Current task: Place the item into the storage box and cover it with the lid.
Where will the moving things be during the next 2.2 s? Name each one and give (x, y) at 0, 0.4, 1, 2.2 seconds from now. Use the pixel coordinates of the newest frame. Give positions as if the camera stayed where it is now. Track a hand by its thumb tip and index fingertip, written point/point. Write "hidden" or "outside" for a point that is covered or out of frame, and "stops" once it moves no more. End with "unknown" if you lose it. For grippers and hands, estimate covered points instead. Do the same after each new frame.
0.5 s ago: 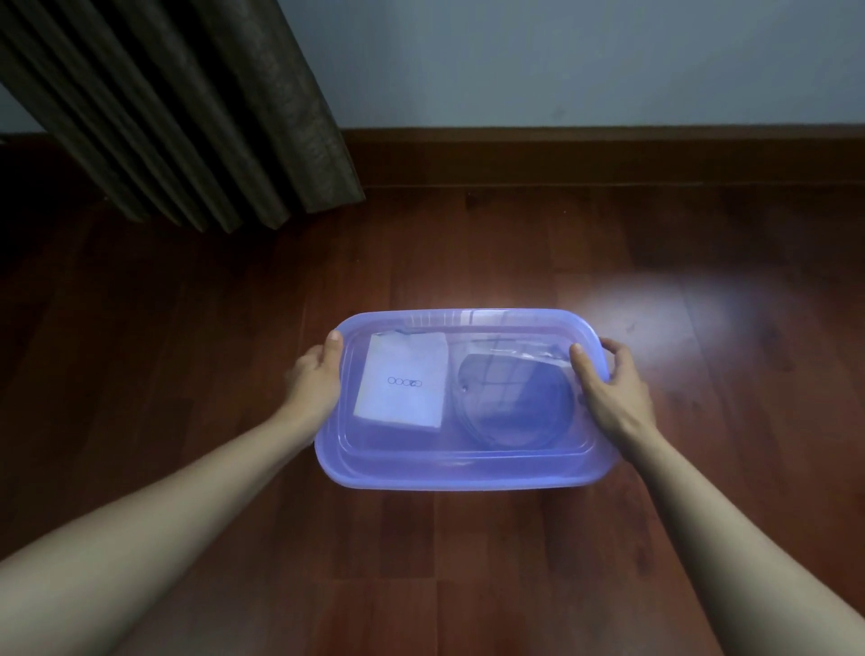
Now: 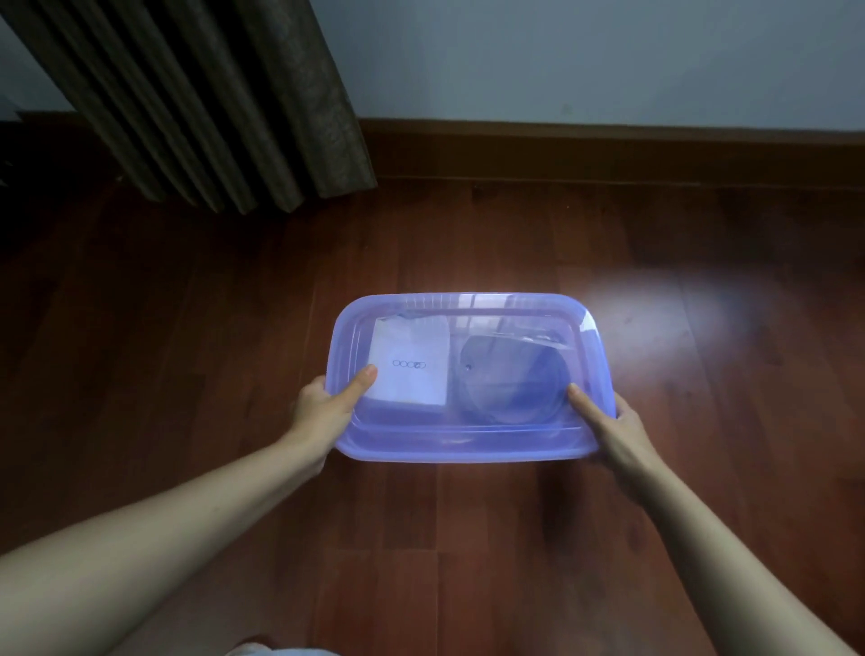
translucent purple lidded storage box: (468, 376) (345, 316) outside (25, 190)
left hand: (373, 368)/(361, 380) (233, 322)/(238, 344) outside (10, 224)/(22, 223)
right hand: (566, 390)/(565, 392) (444, 310)/(456, 310) (46, 225)/(131, 254) (98, 221)/(130, 241)

